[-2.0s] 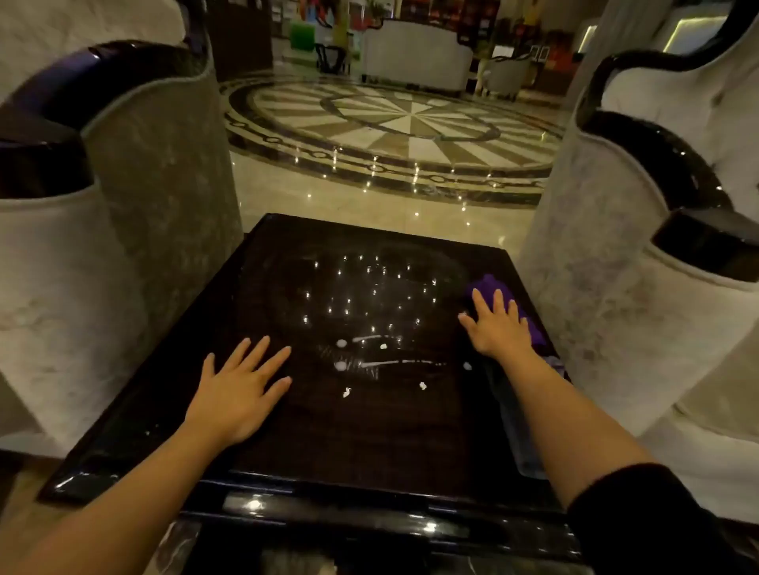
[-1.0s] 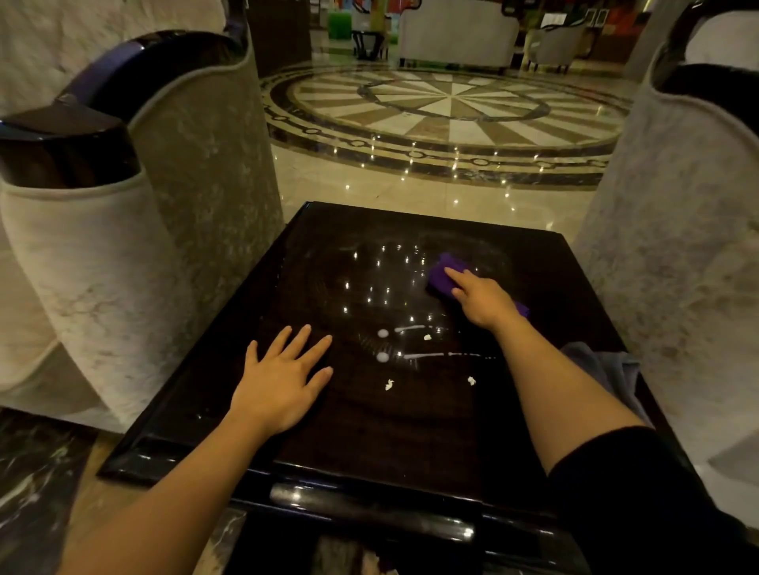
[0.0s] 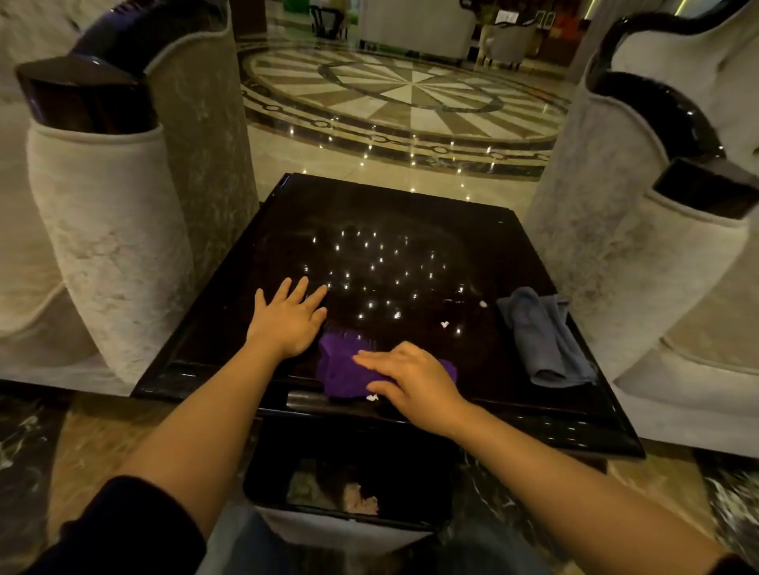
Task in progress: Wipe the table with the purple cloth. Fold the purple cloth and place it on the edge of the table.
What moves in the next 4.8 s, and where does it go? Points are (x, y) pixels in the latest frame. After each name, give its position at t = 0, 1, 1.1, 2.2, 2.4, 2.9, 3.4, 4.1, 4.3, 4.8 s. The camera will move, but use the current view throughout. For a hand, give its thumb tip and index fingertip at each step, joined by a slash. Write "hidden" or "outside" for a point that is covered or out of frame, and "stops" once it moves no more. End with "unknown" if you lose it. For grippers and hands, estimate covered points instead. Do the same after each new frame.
purple cloth: (374, 368) (462, 254) (461, 264) (389, 335) (370, 373) (372, 409) (359, 422) (364, 419) (369, 418) (387, 417)
left hand: (323, 307)/(322, 281) (323, 304)/(322, 278) (324, 305)/(322, 279) (323, 306)/(321, 281) (323, 305)/(322, 280) (331, 303)/(333, 310) (353, 419)/(360, 400) (334, 400)/(343, 381) (340, 400)/(350, 379) (355, 402)/(366, 381)
right hand: (364, 380)/(350, 347) (460, 253)/(464, 237) (462, 263)/(464, 249) (387, 341)/(378, 314) (364, 382)/(353, 351) (371, 424)/(357, 394) (355, 427)/(350, 360) (401, 386)/(387, 365) (409, 388)/(396, 367) (430, 400)/(416, 377)

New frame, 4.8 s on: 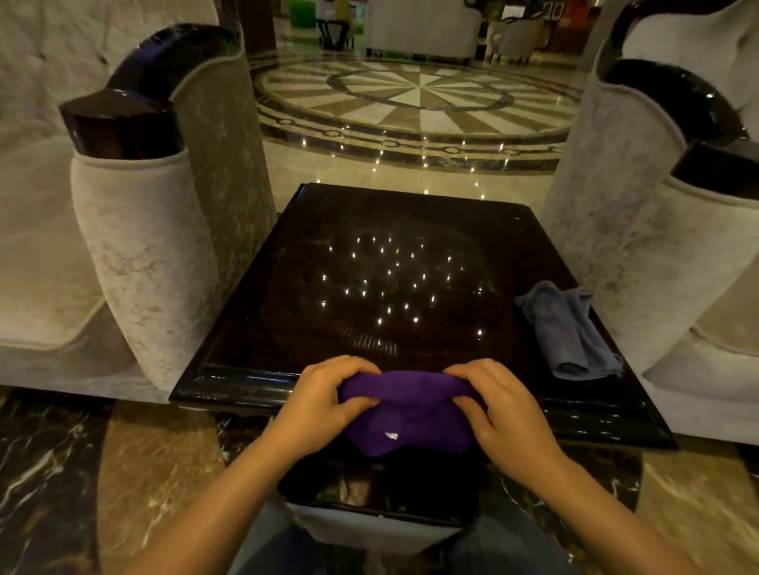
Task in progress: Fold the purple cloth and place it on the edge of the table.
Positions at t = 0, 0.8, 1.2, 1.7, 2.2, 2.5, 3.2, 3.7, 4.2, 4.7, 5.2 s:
purple cloth: (409, 410) (411, 425) (417, 422) (418, 411) (411, 415) (409, 399) (419, 393) (418, 357) (419, 349) (406, 344) (507, 217)
left hand: (378, 397)/(387, 377) (382, 408)/(390, 388) (382, 409)/(389, 390) (380, 398)/(387, 379) (377, 393)/(378, 377) (387, 368)/(388, 365) (388, 356)/(391, 353) (400, 316)/(407, 307) (390, 331)/(393, 315) (348, 312)/(348, 291) (333, 313)/(332, 287)
right hand: (450, 393)/(436, 371) (461, 412)/(452, 391) (465, 426)/(460, 401) (467, 416)/(460, 396) (456, 397)/(448, 375) (455, 393)/(453, 353) (395, 505)/(377, 455) (462, 340)/(461, 326) (455, 331)/(448, 319) (420, 353)/(398, 319) (516, 223)/(522, 201)

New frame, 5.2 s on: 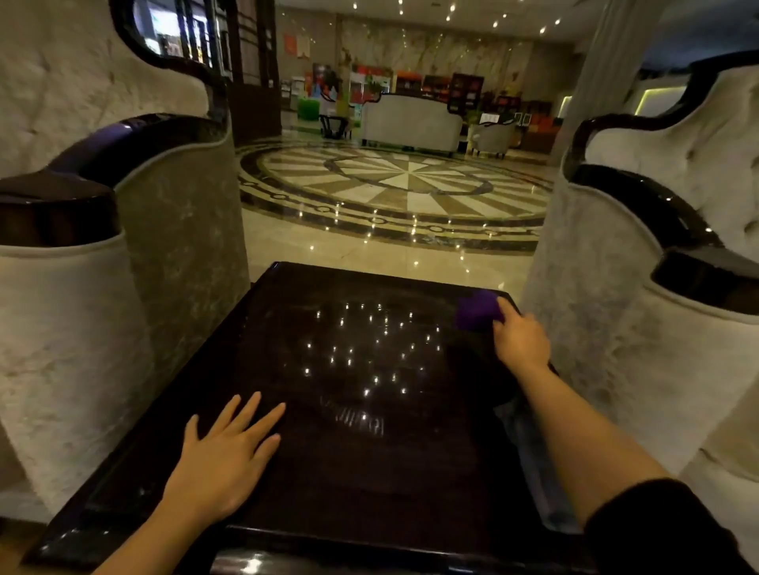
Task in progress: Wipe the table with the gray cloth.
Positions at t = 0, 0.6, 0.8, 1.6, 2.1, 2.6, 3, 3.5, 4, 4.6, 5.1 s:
purple cloth: (486, 312) (501, 342) stops
gray cloth: (542, 462) (542, 462) (542, 462) (466, 466) (320, 536) (415, 415) (448, 389) (358, 383) (318, 518) (536, 454) (545, 446)
left hand: (277, 428)/(282, 392) (276, 432)/(281, 395) (276, 430)/(280, 395) (275, 433)/(280, 398) (274, 449)/(280, 398) (264, 429)/(277, 396) (264, 432)/(277, 399) (266, 432)/(279, 398) (263, 439)/(277, 404) (266, 430)/(278, 400) (263, 431)/(275, 399)
right hand: (496, 320)/(501, 296) (503, 349)/(515, 324) (508, 404)/(522, 365) (426, 424)/(417, 388) (282, 513)/(256, 478) (422, 370)/(402, 343) (425, 367)/(440, 339) (338, 370)/(336, 340) (295, 509)/(266, 475) (530, 403)/(505, 372) (502, 421)/(518, 388)

